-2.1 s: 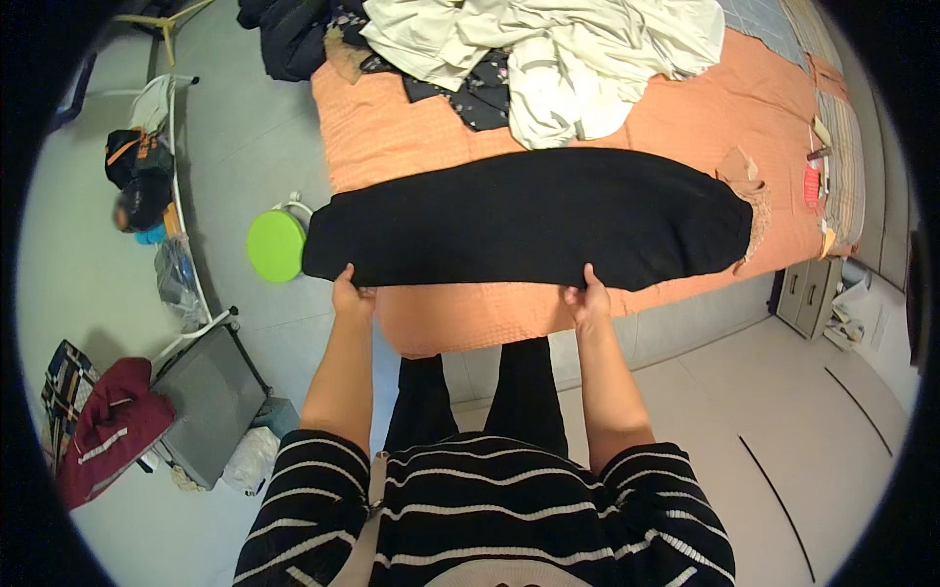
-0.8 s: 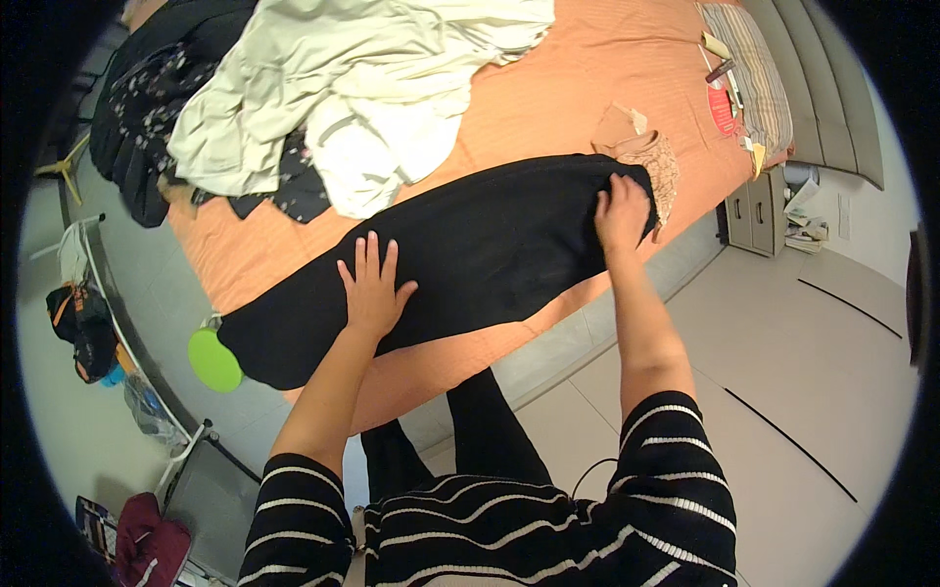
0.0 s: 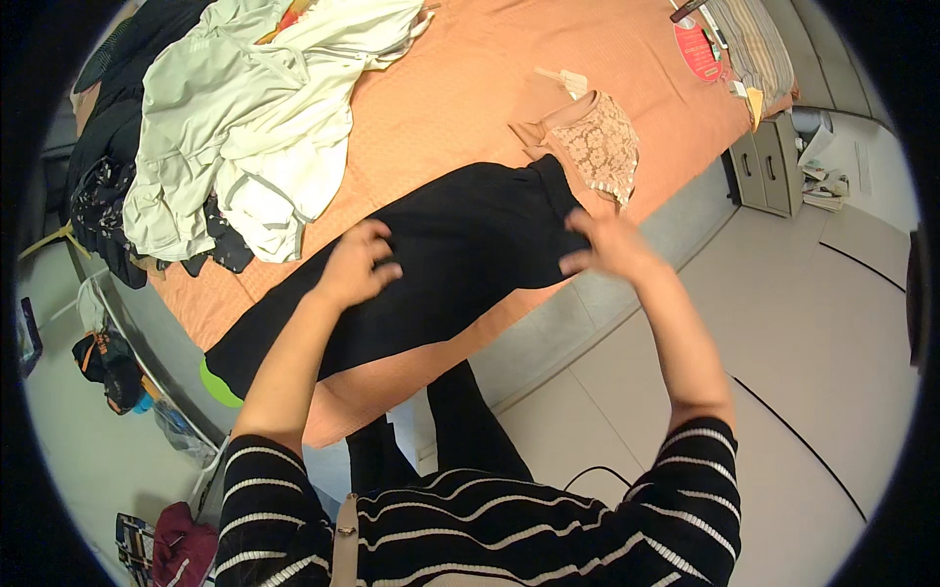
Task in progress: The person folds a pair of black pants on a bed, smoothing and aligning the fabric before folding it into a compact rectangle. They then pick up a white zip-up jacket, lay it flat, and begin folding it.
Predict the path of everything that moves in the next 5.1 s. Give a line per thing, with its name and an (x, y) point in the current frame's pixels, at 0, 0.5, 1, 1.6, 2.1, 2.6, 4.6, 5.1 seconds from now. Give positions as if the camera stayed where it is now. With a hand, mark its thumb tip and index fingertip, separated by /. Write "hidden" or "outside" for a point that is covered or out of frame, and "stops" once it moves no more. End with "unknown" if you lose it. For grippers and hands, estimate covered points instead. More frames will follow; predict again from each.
black pants: (423, 264) (420, 271) (418, 258) (407, 247) (380, 275) (330, 300) (334, 297) (346, 288)
left hand: (395, 275)/(388, 259) (385, 257)/(373, 246) (414, 232)/(398, 190) (425, 310)/(422, 270) (350, 313)/(327, 278) (233, 339)/(208, 332) (219, 390)/(224, 381) (294, 395)/(305, 389)
right hand: (567, 266)/(578, 232) (545, 198)/(537, 178) (443, 198)/(441, 158) (467, 305)/(456, 268) (422, 277)/(436, 239) (359, 249)/(355, 211) (437, 315)/(435, 322) (393, 304)/(392, 314)

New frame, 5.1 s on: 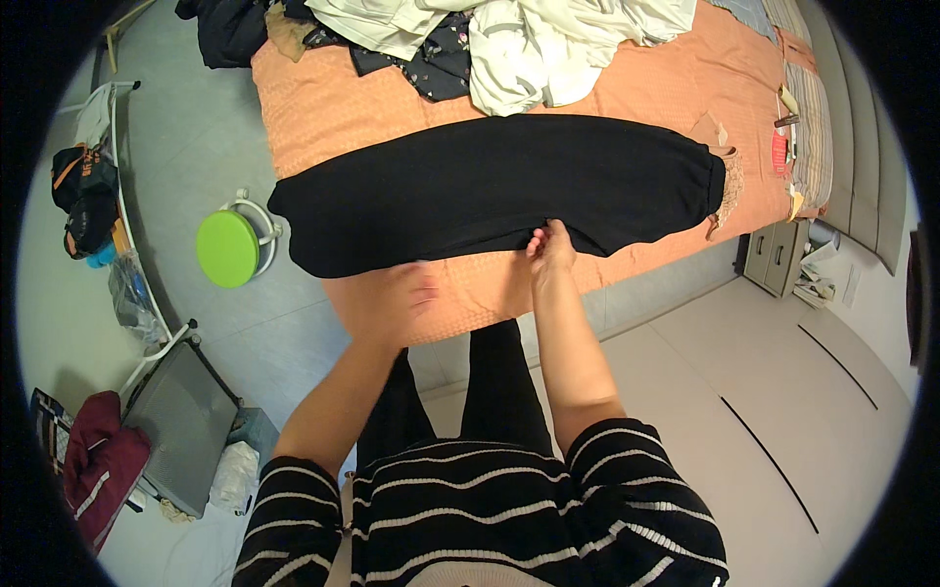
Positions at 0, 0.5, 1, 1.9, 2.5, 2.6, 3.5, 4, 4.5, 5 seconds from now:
black pants: (499, 183) (521, 181) (533, 182) (476, 190) (447, 196) (501, 190) (547, 186) (562, 200) (583, 188) (603, 189)
left hand: (412, 268)/(419, 267) (498, 251)/(506, 209) (490, 264)/(508, 215) (300, 237)/(320, 238) (362, 273)/(326, 227) (452, 306)/(445, 245) (392, 195)/(396, 189) (453, 241)/(420, 187) (548, 240)/(556, 197) (556, 222)/(548, 181)
right hand: (549, 218)/(544, 227) (572, 218)/(567, 223) (612, 249)/(605, 249) (402, 266)/(410, 224) (361, 245)/(361, 206) (417, 236)/(422, 196) (518, 205)/(552, 178) (452, 264)/(450, 211) (657, 230)/(650, 235) (672, 204)/(684, 198)

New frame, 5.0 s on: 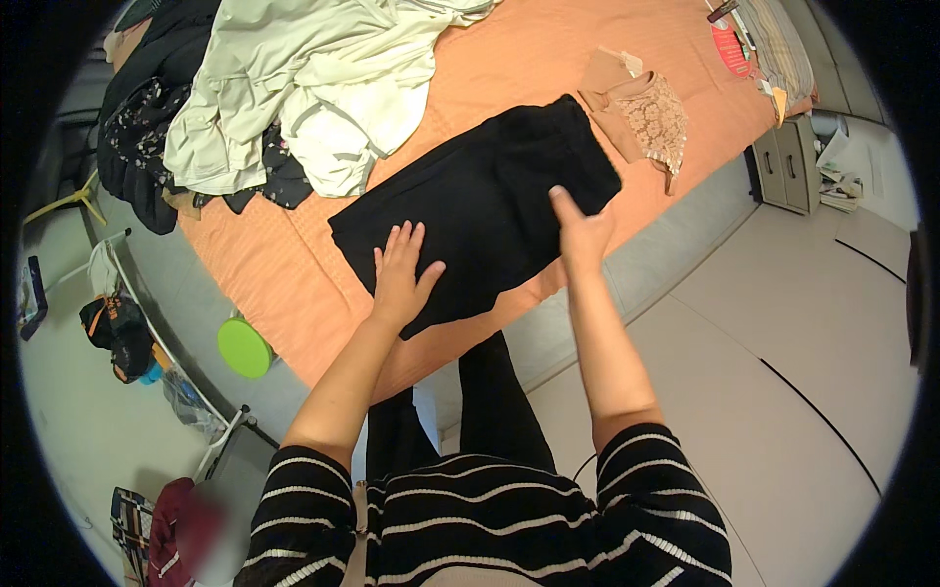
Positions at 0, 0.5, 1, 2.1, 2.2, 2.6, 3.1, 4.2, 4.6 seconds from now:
black pants: (473, 210) (414, 251) (456, 230) (401, 240) (405, 230) (425, 253) (429, 252) (395, 249) (429, 255)
left hand: (439, 265)/(418, 227) (324, 277)/(355, 265) (383, 261)/(362, 230) (389, 271)/(388, 256) (404, 277)/(397, 252) (375, 282)/(380, 263) (373, 292)/(381, 258) (357, 284)/(375, 273) (401, 235)/(394, 220)
right hand: (557, 189)/(578, 172) (432, 327)/(422, 289) (548, 212)/(570, 189) (389, 275)/(426, 231) (393, 245)/(435, 210) (524, 273)/(520, 246) (538, 280)/(532, 247) (389, 299)/(421, 236) (491, 310)/(497, 291)

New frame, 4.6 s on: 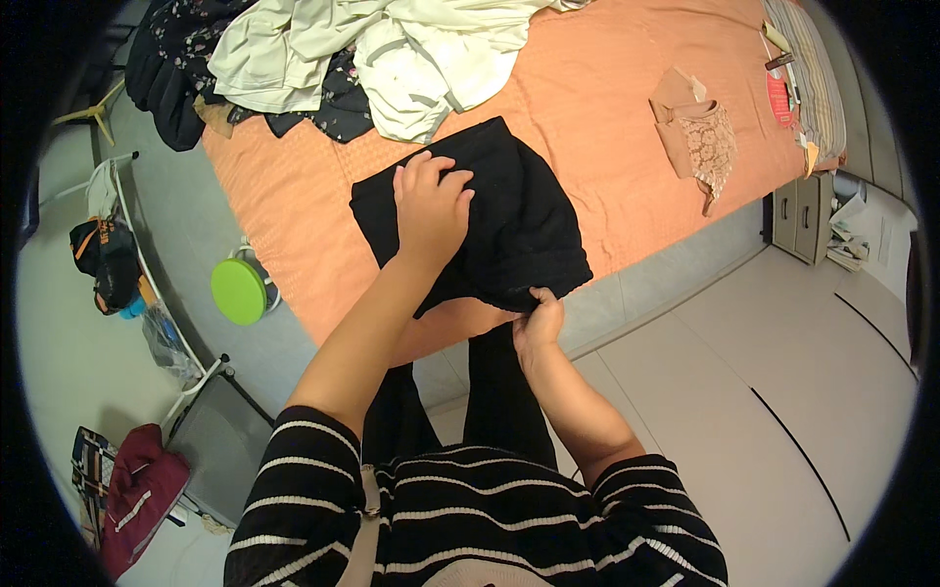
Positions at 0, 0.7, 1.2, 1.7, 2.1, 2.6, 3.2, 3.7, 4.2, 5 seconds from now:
black pants: (488, 220) (486, 217) (485, 214) (441, 236) (475, 217) (482, 164) (433, 228) (496, 208) (482, 252) (469, 240)
left hand: (470, 191)/(467, 174) (396, 170)/(388, 180) (409, 209)/(392, 172) (193, 230)/(208, 224) (322, 238)/(270, 222) (282, 237)/(302, 230) (193, 285)/(216, 248) (338, 296)/(343, 273) (358, 403)/(370, 369) (313, 366)/(321, 357)
right hand: (534, 288)/(540, 271) (526, 284)/(532, 262) (554, 259)/(556, 245) (692, 292)/(671, 258) (683, 231)/(666, 213) (579, 137)/(577, 147) (453, 312)/(438, 296) (514, 408)/(505, 385) (455, 409)/(450, 393) (415, 407)/(415, 398)

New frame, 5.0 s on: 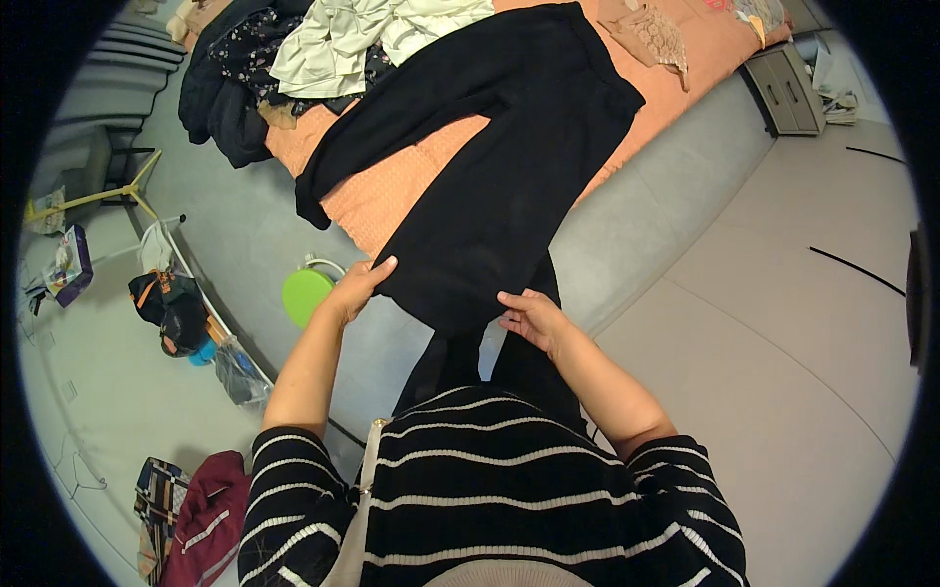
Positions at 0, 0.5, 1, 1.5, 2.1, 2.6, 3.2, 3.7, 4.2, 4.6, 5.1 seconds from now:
black pants: (502, 125) (509, 116) (508, 114) (475, 121) (470, 120) (462, 143) (488, 112) (506, 125) (505, 93) (477, 125) (428, 150)
left hand: (399, 265)/(404, 271) (374, 245)/(360, 240) (343, 171)/(319, 146) (281, 142)/(298, 151) (291, 159)/(311, 165) (298, 205)/(312, 207) (312, 93)/(319, 79) (356, 158)/(325, 144) (499, 111)/(482, 114) (466, 122)/(486, 128) (399, 140)/(430, 149)
right hand: (501, 293)/(499, 293) (484, 289)/(488, 288) (505, 231)/(494, 230) (452, 258)/(501, 249) (379, 269)/(377, 275) (412, 162)/(404, 165) (492, 114)/(492, 117) (600, 99)/(611, 88) (524, 157)/(527, 156) (511, 236)/(504, 215) (469, 265)/(466, 248)

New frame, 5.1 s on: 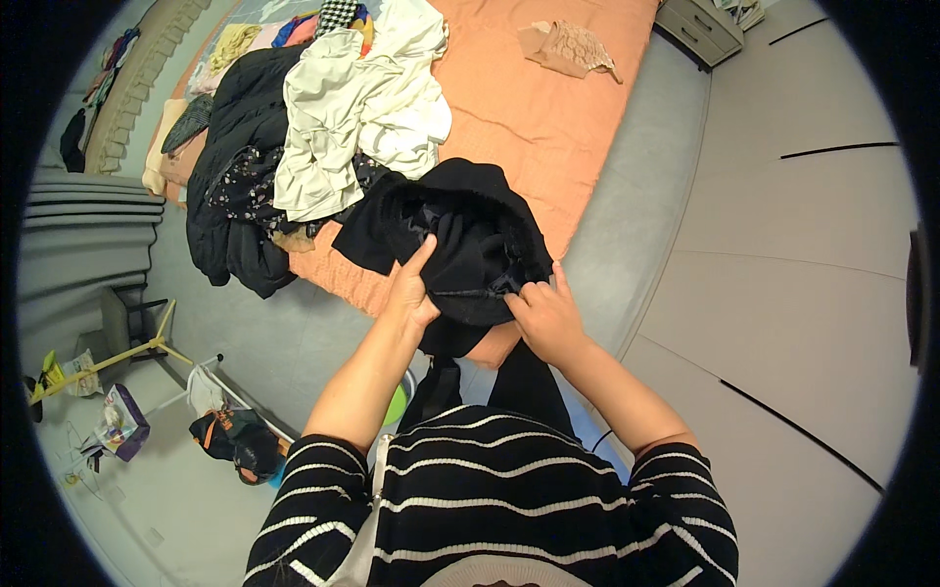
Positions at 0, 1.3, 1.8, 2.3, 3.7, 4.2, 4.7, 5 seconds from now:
black pants: (455, 235) (462, 178) (450, 282) (451, 286) (472, 111) (467, 225) (462, 220) (465, 227)
left hand: (431, 235)/(454, 232) (259, 115)/(268, 59) (371, 362)/(382, 342) (369, 375)/(378, 354) (286, 127)/(291, 85) (370, 339)/(376, 322) (434, 273)/(436, 245) (389, 237)/(364, 211)
right hand: (522, 313)/(514, 300) (636, 140)/(655, 93) (524, 378)/(511, 360) (523, 390)/(511, 369) (656, 186)/(639, 152) (506, 363)/(492, 345) (472, 285)/(465, 255) (510, 225)/(522, 196)

